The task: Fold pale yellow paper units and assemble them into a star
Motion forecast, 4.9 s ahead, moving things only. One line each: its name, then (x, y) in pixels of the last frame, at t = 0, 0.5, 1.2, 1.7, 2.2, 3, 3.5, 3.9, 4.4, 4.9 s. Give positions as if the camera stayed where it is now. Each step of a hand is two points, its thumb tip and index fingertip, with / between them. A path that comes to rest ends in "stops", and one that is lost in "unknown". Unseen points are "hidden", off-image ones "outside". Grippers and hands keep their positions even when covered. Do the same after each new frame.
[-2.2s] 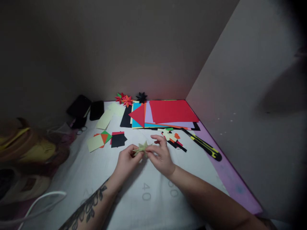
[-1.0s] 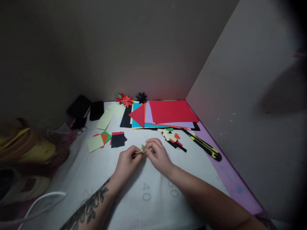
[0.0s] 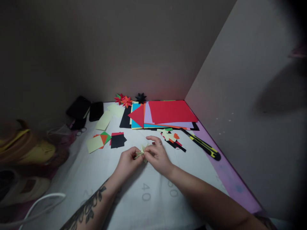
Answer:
left hand: (144, 155)/(141, 158) (143, 150)/(140, 152) (142, 153)/(139, 150) (141, 153)/(141, 151) (140, 155)/(142, 153) (141, 154)/(141, 152) (139, 155)/(142, 153) (140, 154)/(142, 153) (144, 153)/(139, 150) (145, 156)/(143, 152)
right hand: (147, 152)/(145, 155) (146, 151)/(148, 141) (148, 150)/(148, 145) (147, 150)/(144, 151) (149, 149)/(147, 153) (146, 151)/(145, 152) (148, 149)/(145, 152) (148, 149)/(146, 150) (147, 150)/(144, 152) (147, 150)/(148, 150)

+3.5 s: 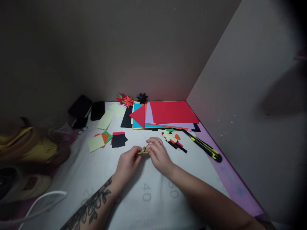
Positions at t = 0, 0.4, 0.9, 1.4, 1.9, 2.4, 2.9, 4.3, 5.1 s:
left hand: (140, 155)/(142, 152) (141, 154)/(142, 153) (144, 153)/(140, 149) stops
right hand: (149, 149)/(146, 152) (149, 149)/(147, 150) (148, 150)/(145, 151) (148, 150)/(149, 150) (147, 150)/(150, 140) (149, 148)/(150, 140) (148, 152)/(146, 152) (148, 150)/(147, 151) (148, 152)/(147, 155)

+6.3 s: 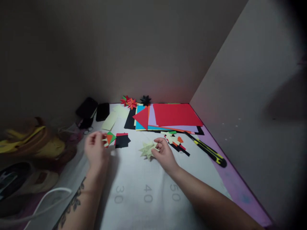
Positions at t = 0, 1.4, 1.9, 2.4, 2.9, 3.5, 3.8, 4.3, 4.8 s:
left hand: (103, 134)/(102, 134) (144, 156)/(145, 149) (145, 157)/(146, 149) (143, 157)/(147, 150) (144, 157)/(145, 147) (142, 157)/(144, 147) stops
right hand: (152, 150)/(154, 142) (152, 154)/(151, 153) (151, 154)/(148, 155) (152, 153)/(149, 156) (151, 157)/(147, 158) (152, 155)/(148, 158) (152, 158)/(148, 159) (152, 154)/(149, 153) (153, 159)/(149, 159)

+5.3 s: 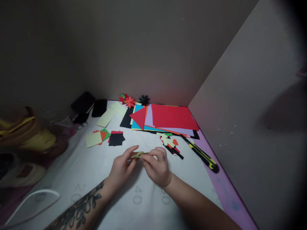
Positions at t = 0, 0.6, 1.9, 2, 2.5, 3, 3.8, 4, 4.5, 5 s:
pale yellow paper star: (139, 155) (139, 153) (140, 158) (140, 159) (140, 157) (143, 160) (141, 155) (140, 158) (140, 159) (145, 149)
left hand: (135, 158)/(138, 147) (135, 157)/(138, 147) (135, 162)/(143, 161) (136, 163)/(143, 162) (138, 159)/(144, 159) (143, 161)/(141, 165) (139, 153)/(138, 156) (138, 154)/(135, 159) (139, 155)/(135, 161) (131, 144)/(136, 145)
right hand: (146, 158)/(142, 157) (145, 156)/(141, 154) (146, 160)/(139, 160) (145, 159)/(139, 160) (144, 159)/(140, 159) (144, 156)/(146, 147) (143, 157)/(145, 158) (144, 158)/(145, 158) (144, 157)/(145, 159) (150, 154)/(147, 154)

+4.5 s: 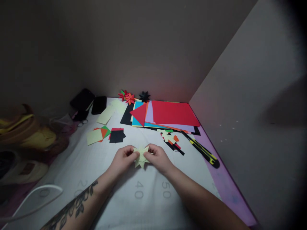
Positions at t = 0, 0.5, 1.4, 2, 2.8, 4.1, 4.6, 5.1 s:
pale yellow paper star: (141, 156) (144, 146) (139, 149) (137, 151) (139, 152) (140, 93) (129, 93) (131, 99)
left hand: (139, 152)/(136, 157) (132, 141)/(136, 142) (140, 151)/(137, 147) (139, 154)/(137, 146) (140, 152)/(137, 142) (132, 152)/(136, 146) (134, 153)/(138, 149) (134, 154)/(139, 151)
right hand: (144, 153)/(146, 155) (150, 150)/(148, 151) (144, 151)/(146, 146) (144, 151)/(145, 150) (144, 149)/(148, 153) (151, 98)/(153, 98) unknown

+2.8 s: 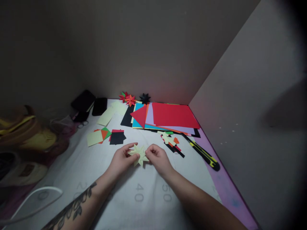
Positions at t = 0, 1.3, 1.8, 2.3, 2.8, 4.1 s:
pale yellow paper star: (140, 154) (141, 95) (130, 95) (132, 100) (132, 100) (137, 99)
left hand: (140, 154)/(137, 144) (133, 153)/(136, 148) (134, 155)/(139, 151) (134, 155)/(139, 153) (136, 159)/(141, 156) (134, 158)/(140, 156)
right hand: (145, 151)/(148, 155) (152, 99)/(153, 99) unknown

